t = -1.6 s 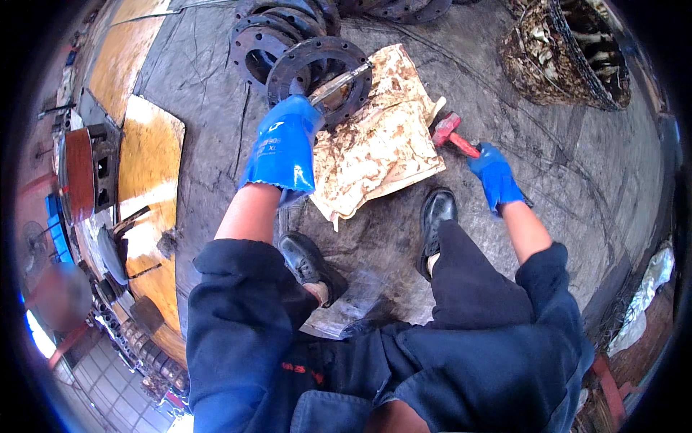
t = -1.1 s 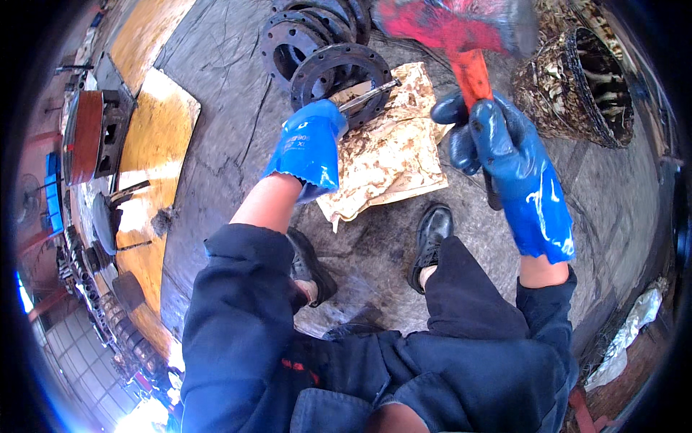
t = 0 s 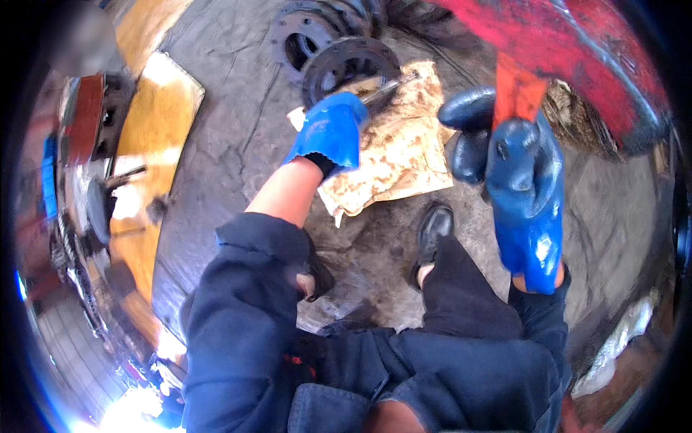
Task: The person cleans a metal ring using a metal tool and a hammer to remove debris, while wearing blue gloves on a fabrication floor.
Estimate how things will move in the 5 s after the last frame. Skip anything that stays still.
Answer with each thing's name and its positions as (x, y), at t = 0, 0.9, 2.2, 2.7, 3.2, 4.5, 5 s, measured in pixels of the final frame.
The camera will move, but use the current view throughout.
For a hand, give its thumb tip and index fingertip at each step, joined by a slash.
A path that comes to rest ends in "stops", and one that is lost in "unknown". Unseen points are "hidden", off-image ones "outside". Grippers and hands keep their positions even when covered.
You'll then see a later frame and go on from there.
red-handled hammer: (519, 92) (434, 100) (488, 179) stops
flat metal scraper with T-handle: (381, 92) (381, 96) (374, 111) (414, 120) (432, 103) (365, 106) (396, 119)
dark metal flange ring with bolt holes: (350, 79) (350, 79) (350, 79) (353, 80) (350, 85) (331, 121) (324, 150)
left hand: (356, 122)/(355, 116) (362, 119)/(362, 116) (377, 141)/(369, 132) (368, 50)/(364, 41) (359, 47)/(344, 39) (305, 108)/(285, 107) (287, 144)/(300, 142)
right hand: (487, 104)/(451, 109) (438, 115)/(432, 138) (388, 129)/(385, 121) (439, 127)/(430, 129) (458, 117)/(451, 123) (394, 117)/(387, 108) (419, 129)/(416, 121)

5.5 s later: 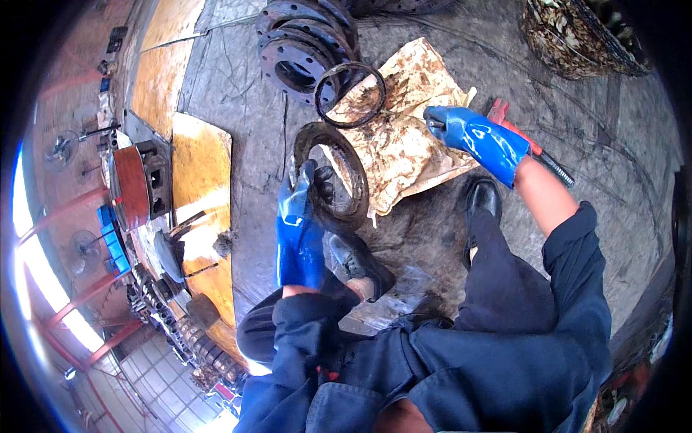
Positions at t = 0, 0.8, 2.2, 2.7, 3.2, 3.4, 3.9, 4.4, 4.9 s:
flat metal scraper with T-handle: (422, 119) (358, 140) (380, 184) (369, 172) (562, 68) hidden (631, 162) (384, 134) (356, 137)
dark metal flange ring with bolt holes: (330, 176) (332, 152) (332, 153) (335, 155) (338, 155) (338, 155) (340, 155) (337, 156) (329, 157)
left hand: (307, 164)/(315, 164) (297, 126)/(310, 128) (290, 134)/(306, 135) (289, 144)/(305, 142) (299, 142)/(312, 137) (299, 139)/(313, 133) (303, 136)/(313, 131) (294, 139)/(306, 137) (282, 136)/(304, 135)
right hand: (435, 129)/(429, 117) (378, 151)/(377, 129) (397, 170)/(392, 174) (398, 161)/(390, 173) (597, 90)/(564, 82) (636, 90)/(636, 76) (635, 160)/(642, 135) (399, 121)/(395, 129) (363, 152)/(355, 141)

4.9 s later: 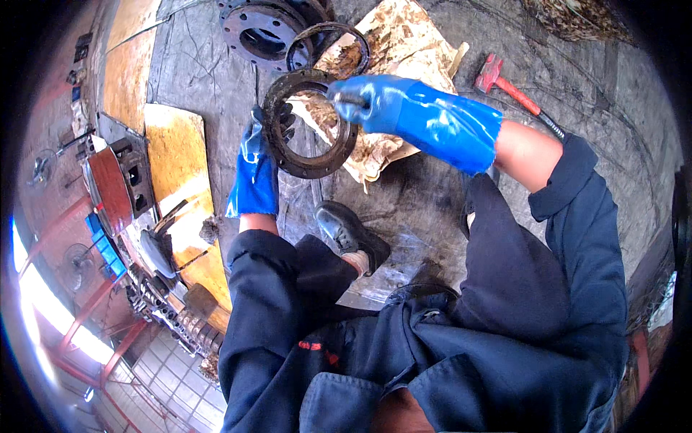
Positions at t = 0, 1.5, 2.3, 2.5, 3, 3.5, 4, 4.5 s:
flat metal scraper with T-handle: (337, 97) (354, 53) (311, 108) (311, 124) (336, 158) (362, 67) (333, 116) (389, 105)
right hand: (347, 114)/(336, 102) (361, 36)/(360, 48) (327, 98)/(342, 114) (343, 121)/(352, 126) (373, 160)/(360, 149) (380, 52)/(377, 67) (366, 116)/(356, 104) (442, 95)/(428, 100)

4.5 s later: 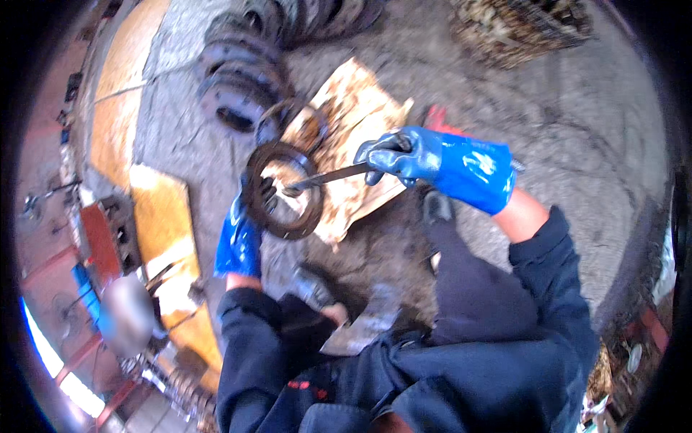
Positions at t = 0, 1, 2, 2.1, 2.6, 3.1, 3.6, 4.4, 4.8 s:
flat metal scraper with T-handle: (337, 174) (606, 41) (228, 127) (216, 134) (256, 164) (282, 139) (265, 124) (323, 115) (337, 145)
dark metal flange ring with bolt holes: (282, 191) (269, 214) (203, 368) (207, 385) (283, 425) (293, 416) (289, 430) stops
left hand: (243, 176)/(263, 176) (285, 176)/(300, 177) (216, 310)/(217, 304) (220, 324)/(221, 319) (300, 377)/(304, 375) (313, 382)/(315, 378) (301, 393)/(281, 389) (150, 370)/(152, 353) (207, 232)/(185, 219)
right hand: (378, 159)/(371, 164) (608, 67)/(594, 52) (247, 126)/(257, 119) (244, 135)/(253, 127) (281, 165)/(285, 159) (299, 139)/(302, 134) (296, 118)/(300, 115) (367, 95)/(355, 108) (371, 142)/(364, 150)

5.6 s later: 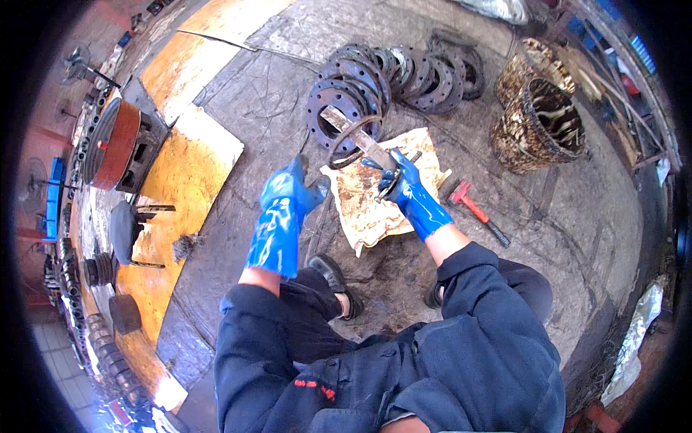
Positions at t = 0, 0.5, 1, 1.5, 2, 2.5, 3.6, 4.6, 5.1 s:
flat metal scraper with T-handle: (362, 141) (361, 130) (389, 137) (357, 165) (364, 167) (365, 163) (392, 160) (352, 174) (548, 121)
thin black seal ring: (356, 142) (362, 155) (325, 152) (322, 177) (319, 185) (319, 191) (299, 154) (252, 104) (274, 113)
left hand: (323, 182)/(300, 161) (336, 145)/(325, 125) (303, 131)/(307, 129) (305, 146)/(310, 146) (305, 151)/(310, 149) (308, 154)/(314, 153) (260, 137)/(269, 139) (206, 135)/(212, 117) (224, 132)/(235, 112)
right hand: (395, 150)/(378, 151) (404, 131)/(397, 144) (428, 172)/(422, 156) (416, 203)/(389, 175) (420, 197)/(397, 179) (417, 187)/(402, 174) (428, 152)/(421, 162) (413, 184)/(367, 204) (541, 126)/(536, 130)

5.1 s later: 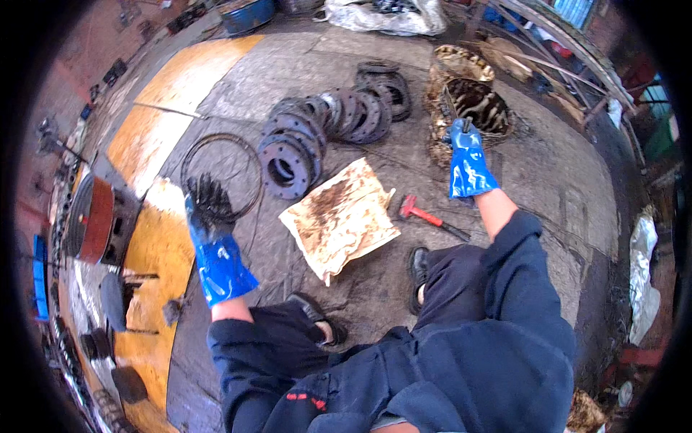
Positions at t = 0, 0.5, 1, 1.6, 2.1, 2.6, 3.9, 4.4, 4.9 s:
flat metal scraper with T-handle: (456, 114) (461, 136) (307, 169) (323, 190) (325, 184) (320, 183) (295, 220) (316, 180) (323, 166)
thin black seal ring: (222, 176) (237, 176) (263, 176) (290, 180) (275, 208) (280, 211) (228, 177) (224, 179) (257, 182)
left hand: (186, 198)/(192, 181) (210, 189)/(217, 174) (234, 194)/(234, 176) (275, 180)/(258, 164) (256, 192)/(263, 192) (256, 192)/(264, 192) (204, 188)/(207, 178) (193, 197)/(197, 184) (210, 193)/(221, 178)
right hand: (451, 120)/(449, 126) (457, 155)/(461, 152) (352, 167)/(338, 178) (351, 177)/(336, 185) (355, 193)/(353, 190) (349, 198)/(343, 179) (333, 208)/(319, 223) (355, 180)/(336, 190) (361, 163)/(351, 170)

